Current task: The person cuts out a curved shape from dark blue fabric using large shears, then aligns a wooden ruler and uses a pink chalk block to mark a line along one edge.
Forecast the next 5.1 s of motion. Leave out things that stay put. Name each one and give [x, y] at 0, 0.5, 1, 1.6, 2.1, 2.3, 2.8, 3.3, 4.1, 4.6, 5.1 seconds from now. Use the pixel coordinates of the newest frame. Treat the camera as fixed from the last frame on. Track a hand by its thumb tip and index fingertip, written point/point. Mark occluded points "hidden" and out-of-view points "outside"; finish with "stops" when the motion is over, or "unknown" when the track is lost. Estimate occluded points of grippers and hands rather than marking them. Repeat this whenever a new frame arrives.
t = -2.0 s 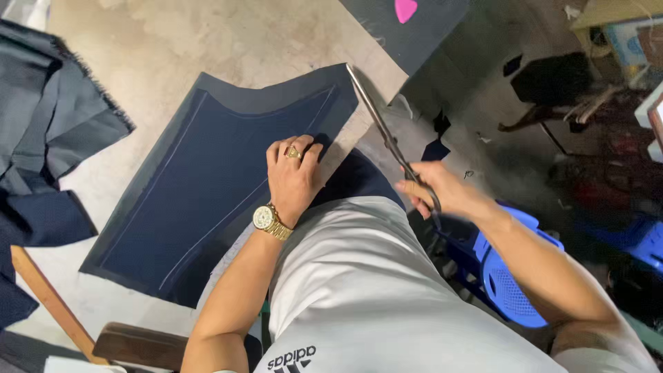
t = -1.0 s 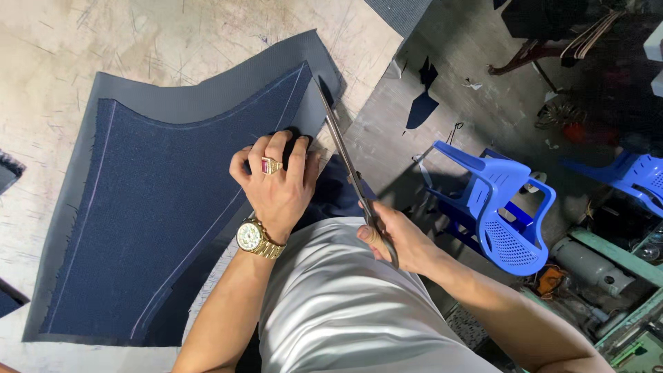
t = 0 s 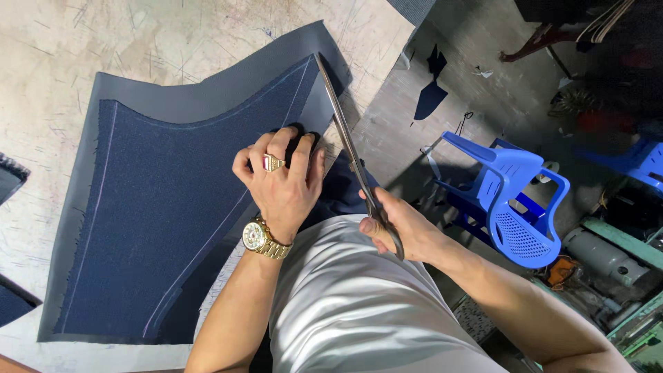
large tailor's shears: [356, 166] [353, 157] [354, 151] [480, 131] [392, 20] outside outside outside outside outside outside
dark blue fabric panel with lining: [171, 197] [169, 193] [170, 194] [154, 216] [158, 219] [182, 203] [242, 171] [260, 168] [267, 148] stops
left hand: [318, 145]/[312, 137] [317, 145]/[312, 137] [318, 144]/[313, 135] [315, 144]/[307, 140] [300, 146]/[303, 138] [324, 108]/[325, 92] [323, 88]/[319, 76] [320, 106]/[317, 89] [310, 102]/[313, 87] stops
right hand: [358, 222]/[356, 202] [352, 217]/[356, 196] [349, 212]/[353, 185] [438, 158]/[431, 173] [455, 64]/[432, 56] outside outside outside outside stops

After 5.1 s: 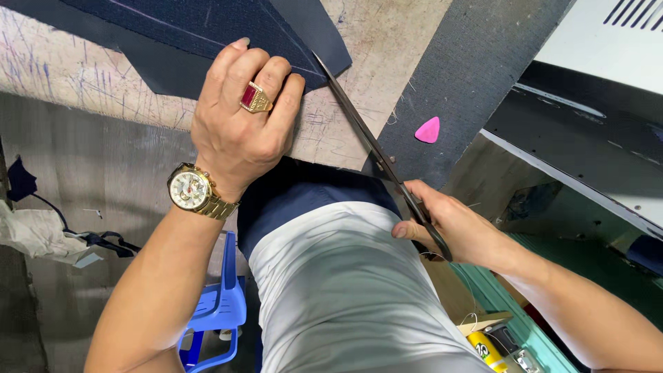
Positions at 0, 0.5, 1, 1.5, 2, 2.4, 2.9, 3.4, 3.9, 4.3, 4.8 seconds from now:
large tailor's shears: [382, 160] [386, 158] [379, 149] [374, 140] [365, 128] [362, 122] [388, 156] [381, 141] [345, 117] [342, 117] [334, 113]
dark blue fabric panel with lining: [192, 23] [189, 19] outside outside outside outside outside outside outside outside outside
left hand: [279, 74]/[294, 79] [279, 75]/[292, 80] [229, 60]/[253, 61] [227, 57]/[252, 57] [223, 55]/[250, 57] [218, 51]/[249, 55] [315, 94]/[282, 26] [275, 61]/[278, 57] [267, 61]/[268, 50] [262, 62]/[268, 50] [254, 60]/[259, 49]
right hand: [391, 229]/[397, 207] [399, 230]/[406, 209] [397, 222]/[402, 203] [390, 215]/[404, 197] [378, 206]/[390, 185] [371, 204]/[383, 178] [441, 231]/[423, 217] [423, 218]/[398, 207] [365, 201]/[361, 163] [360, 200]/[362, 169] [349, 204]/[350, 169]

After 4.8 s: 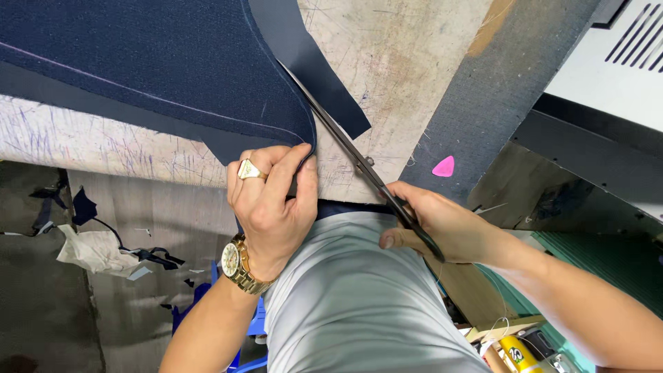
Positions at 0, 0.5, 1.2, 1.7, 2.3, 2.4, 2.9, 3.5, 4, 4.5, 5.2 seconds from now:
large tailor's shears: [364, 166] [353, 167] [336, 160] [319, 161] [307, 160] [307, 160] [291, 158] [273, 156] [261, 150] [247, 141] [229, 122]
dark blue fabric panel with lining: [145, 62] [150, 60] [130, 29] outside outside outside outside outside outside outside outside
left hand: [307, 155]/[311, 148] [300, 158]/[304, 152] [271, 163]/[276, 156] [250, 159]/[254, 156] [231, 163]/[234, 159] [225, 163]/[228, 159] [211, 158]/[213, 154] [186, 158]/[189, 144] [162, 136]/[165, 124] [99, 107]/[110, 100] [6, 18]/[25, 34]
right hand: [381, 244]/[379, 210] [365, 248]/[364, 220] [336, 244]/[341, 209] [309, 239]/[320, 211] [289, 232]/[309, 206] [286, 232]/[307, 211] [264, 232]/[285, 211] [235, 230]/[259, 207] [213, 220]/[243, 205] [186, 214]/[223, 198] [149, 175]/[195, 176]

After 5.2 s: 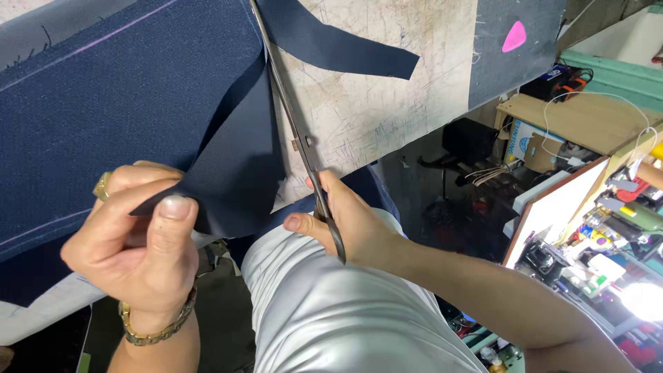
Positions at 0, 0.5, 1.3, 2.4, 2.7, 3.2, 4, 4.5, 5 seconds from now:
large tailor's shears: [302, 143] [289, 140] [306, 143] [368, 85] [373, 68] [559, 166] [526, 54] [537, 48] [532, 50]
dark blue fabric panel with lining: [129, 114] [108, 107] [79, 118] [72, 153] [79, 165] [138, 153] [292, 147] [321, 141] [324, 129]
curved strip of dark lining fabric: [326, 47] [326, 47] [326, 47] [326, 47] [315, 72] [524, 149] hidden hidden hidden
left hand: [182, 194]/[186, 191] [149, 188]/[157, 189] [162, 189]/[170, 185] [241, 198]/[247, 195] [301, 178]/[303, 175] [362, 132]/[361, 127] [385, 128]/[394, 113] [401, 133]/[406, 116] [372, 135]/[385, 122]
right hand: [286, 218]/[305, 195] [263, 217]/[284, 189] [304, 226]/[310, 214] [363, 161]/[382, 123] [381, 82]/[401, 71] [509, 190]/[534, 186] [583, 86]/[551, 49] [611, 79]/[567, 53] [623, 70]/[573, 67]

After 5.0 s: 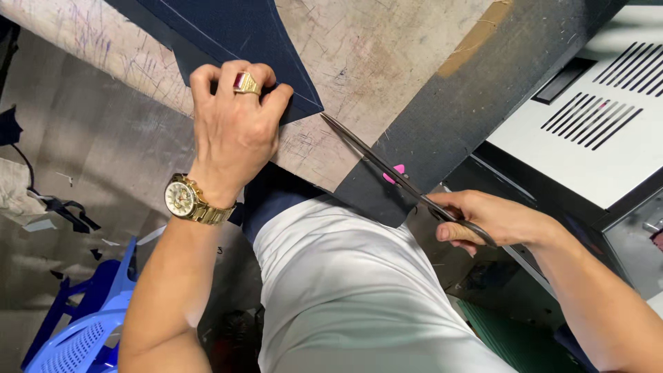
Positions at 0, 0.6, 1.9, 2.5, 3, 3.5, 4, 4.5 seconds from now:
large tailor's shears: [402, 181] [399, 174] [392, 161] [394, 165] [383, 160] [376, 155] [365, 156] [349, 146]
dark blue fabric panel with lining: [233, 31] [245, 37] [266, 58] [267, 53] [267, 57] [270, 59] [240, 43] [240, 43]
left hand: [263, 93]/[282, 95] [260, 92]/[275, 90] [265, 88]/[273, 90] [263, 94]/[275, 88] [241, 99]/[252, 69] [238, 102]/[251, 71] [252, 112]/[210, 79] [257, 116]/[206, 83]
right hand: [434, 235]/[413, 222] [434, 229]/[421, 219] [423, 215]/[411, 194] [426, 220]/[412, 194] [415, 215]/[405, 180] [403, 211]/[405, 191] [393, 212]/[392, 198] [376, 207]/[378, 187]

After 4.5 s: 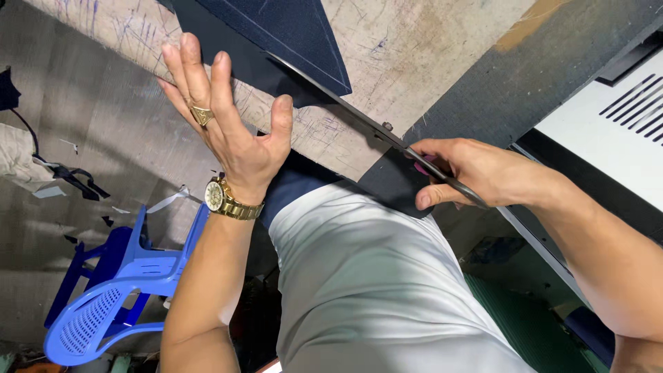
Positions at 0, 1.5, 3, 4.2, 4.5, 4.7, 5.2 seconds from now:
large tailor's shears: [383, 133] [348, 116] [279, 80] [223, 35] [219, 33] [211, 25] outside
left hand: [283, 98]/[224, 58] [225, 82]/[180, 50] [216, 73]/[169, 48] outside outside outside outside
right hand: [414, 205]/[412, 179] [378, 189]/[376, 175] [301, 164]/[318, 147] [242, 129]/[266, 116] [234, 128]/[262, 119] [235, 115]/[255, 104] [190, 88]/[227, 88]

